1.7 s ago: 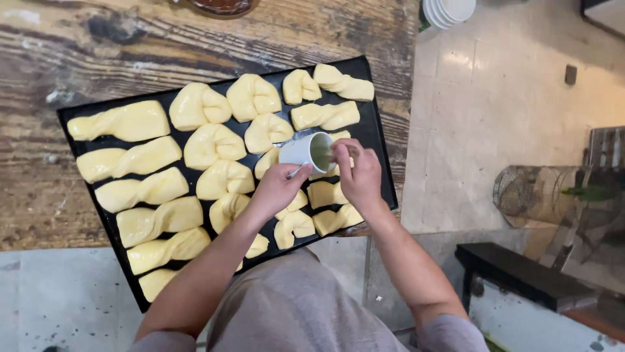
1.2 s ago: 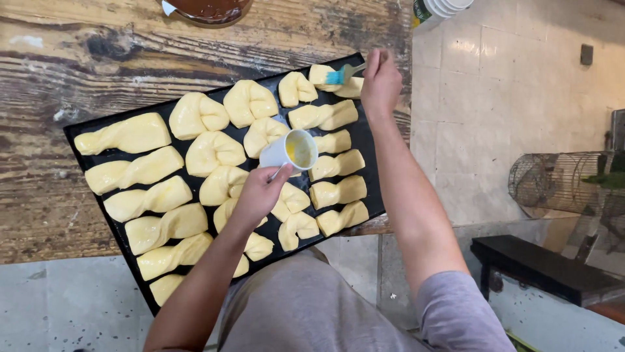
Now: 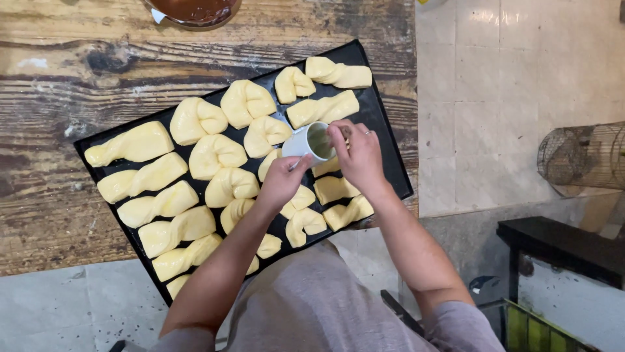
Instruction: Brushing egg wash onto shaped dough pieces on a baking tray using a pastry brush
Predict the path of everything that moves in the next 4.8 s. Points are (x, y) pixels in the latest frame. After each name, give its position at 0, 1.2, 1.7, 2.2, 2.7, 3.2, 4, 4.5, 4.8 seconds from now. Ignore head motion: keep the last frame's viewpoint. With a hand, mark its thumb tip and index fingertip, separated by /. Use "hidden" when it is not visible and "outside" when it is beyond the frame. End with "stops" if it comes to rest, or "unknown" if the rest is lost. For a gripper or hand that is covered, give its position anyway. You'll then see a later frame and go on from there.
white mug of egg wash: (310, 144) (280, 165) (277, 170) (274, 219) (314, 239) (260, 280) (153, 295) (127, 283) (110, 293)
pastry brush with blue bristles: (335, 140) (356, 89) (331, 71) (344, 156) (333, 247) (298, 243) (156, 313) (161, 226) (176, 215)
left hand: (310, 155)/(300, 178) (278, 180)/(265, 205) (277, 188)/(264, 216) (277, 234)/(269, 256) (319, 252)/(320, 263) (263, 290)/(258, 312) (155, 311)/(144, 337) (129, 298)/(123, 324) (113, 308)/(106, 334)
right hand: (331, 129)/(329, 133) (362, 92)/(363, 91) (332, 71)/(332, 68) (391, 150)/(375, 155) (341, 236)/(336, 239) (327, 249)/(325, 228) (171, 308)/(173, 302) (190, 224)/(191, 217) (193, 217)/(194, 212)

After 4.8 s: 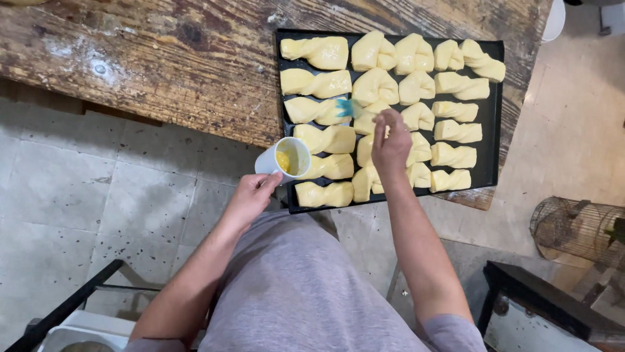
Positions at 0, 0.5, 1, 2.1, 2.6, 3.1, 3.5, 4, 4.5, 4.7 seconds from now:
white mug of egg wash: (284, 159) (269, 163) (261, 163) (256, 165) (252, 166) (263, 165) (264, 166) (256, 170) (257, 168) (267, 169)
pastry brush with blue bristles: (362, 112) (333, 124) (330, 98) (347, 51) (334, 142) (353, 150) (317, 162) (299, 162) (333, 172) (337, 185)
left hand: (278, 174)/(270, 194) (264, 179)/(256, 198) (256, 180)/(248, 200) (251, 182)/(243, 203) (249, 184)/(240, 207) (257, 183)/(246, 205) (259, 185)/(248, 206) (251, 188)/(240, 210) (248, 185)/(232, 206) (255, 185)/(240, 206)
right hand: (380, 118)/(380, 115) (345, 135)/(344, 130) (342, 99)/(344, 94) (359, 51)/(362, 45) (343, 147)/(346, 142) (365, 163)/(370, 160) (329, 171)/(328, 167) (306, 177)/(306, 175) (342, 191)/(339, 188) (350, 200)/(351, 194)

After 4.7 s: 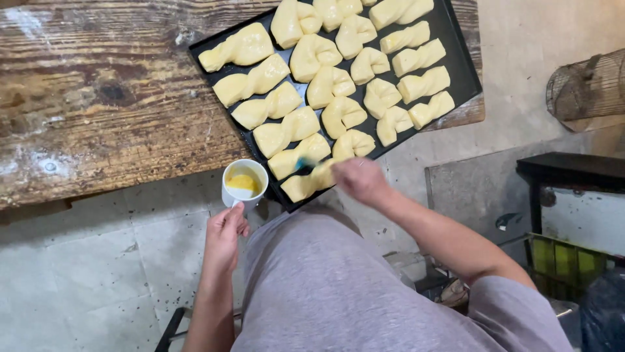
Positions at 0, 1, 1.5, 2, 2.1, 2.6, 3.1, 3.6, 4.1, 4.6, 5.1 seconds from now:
white mug of egg wash: (244, 184) (271, 176) (276, 182) (281, 182) (286, 179) (343, 161) (379, 121) (371, 140) (373, 121) (361, 121) (369, 118)
pastry brush with blue bristles: (318, 167) (349, 177) (377, 113) (370, 123) (400, 114) (387, 158) (438, 55) (425, 32) (408, 35) outside outside
left hand: (240, 203)/(235, 229) (264, 196)/(256, 219) (268, 201)/(259, 225) (274, 200)/(266, 223) (278, 197)/(270, 220) (335, 176)/(325, 195) (378, 140)/(381, 160) (373, 158)/(379, 182) (377, 138)/(381, 162) (366, 140)/(372, 159) (373, 136)/(381, 154)
right hand: (337, 175)/(335, 169) (357, 195)/(358, 188) (385, 120)/(386, 114) (380, 129)/(383, 124) (410, 114)/(411, 111) (400, 162)/(395, 151) (481, 33)/(469, 36) (446, 13)/(440, 15) (432, 5)/(424, 12) outside outside

